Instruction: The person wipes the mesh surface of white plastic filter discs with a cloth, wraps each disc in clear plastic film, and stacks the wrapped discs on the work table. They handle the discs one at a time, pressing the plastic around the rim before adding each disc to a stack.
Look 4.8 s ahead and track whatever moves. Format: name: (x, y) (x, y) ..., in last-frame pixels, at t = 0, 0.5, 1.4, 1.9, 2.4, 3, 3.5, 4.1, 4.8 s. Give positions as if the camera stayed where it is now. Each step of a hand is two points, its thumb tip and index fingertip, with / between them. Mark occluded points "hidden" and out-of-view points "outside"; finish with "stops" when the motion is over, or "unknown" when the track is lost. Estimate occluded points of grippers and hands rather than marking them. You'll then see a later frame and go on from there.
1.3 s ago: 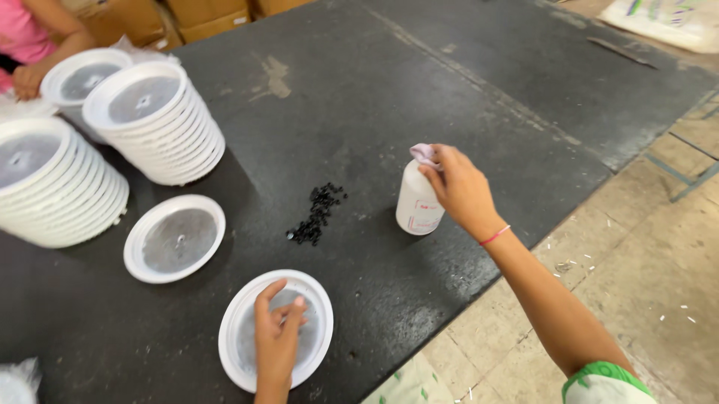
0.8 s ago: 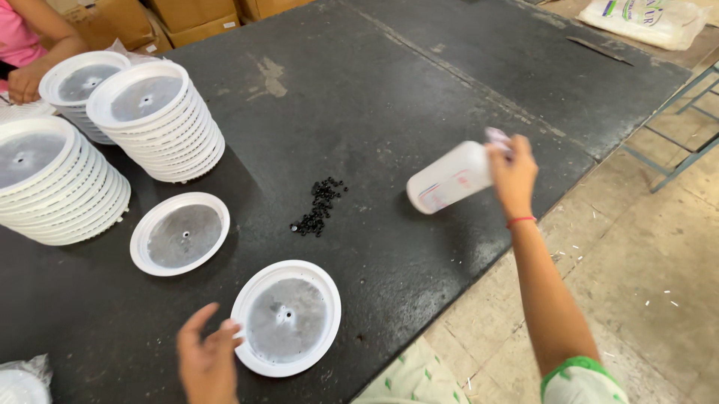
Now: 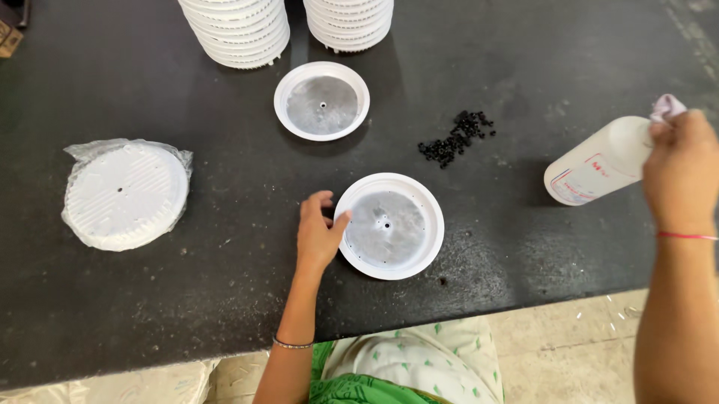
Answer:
small pale pink cloth: (666, 109) (448, 210) (430, 210) (422, 202) (424, 199) (419, 183) (347, 167) (329, 189) (463, 212)
left hand: (343, 210)/(331, 192) (393, 216)/(386, 193) (395, 225)/(398, 200) (391, 227)/(398, 199) (394, 227)/(398, 200) (402, 227)/(395, 209) (402, 230)/(396, 214) (392, 240)/(389, 236) (326, 215)/(324, 209)
right hand: (659, 134)/(667, 139) (460, 229)/(457, 216) (438, 234)/(426, 224) (434, 222)/(424, 211) (434, 216)/(425, 206) (426, 195)/(420, 189) (355, 173)/(354, 170) (349, 201)/(331, 196) (488, 227)/(462, 217)

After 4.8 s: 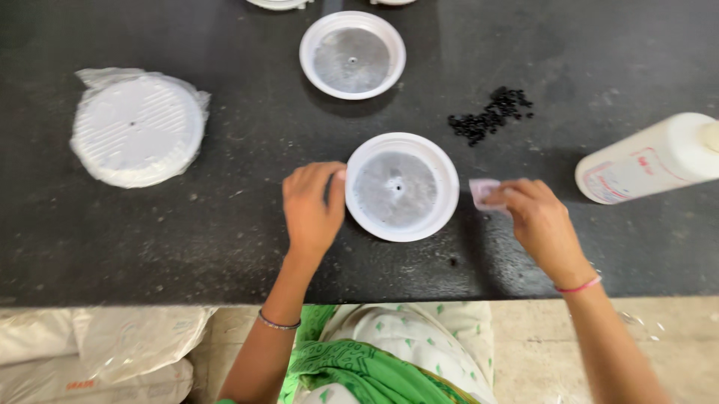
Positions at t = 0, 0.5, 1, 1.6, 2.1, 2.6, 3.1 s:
small pale pink cloth: (486, 194) (448, 199) (431, 227) (439, 211) (498, 217) (495, 214) (545, 199)
white plastic filter disc with mesh: (401, 187) (397, 190) (396, 190) (394, 187) (397, 185) (348, 48) (351, 51)
left hand: (343, 178)/(341, 171) (415, 195)/(409, 171) (413, 193)/(407, 170) (410, 189)/(405, 168) (347, 178)/(340, 176) (315, 66)/(308, 68) (319, 79)/(294, 68)
right hand: (510, 213)/(485, 199) (454, 216)/(443, 200) (442, 242)/(431, 223) (447, 229)/(433, 212) (504, 218)/(506, 209) (502, 213)/(506, 203) (558, 201)/(567, 191)

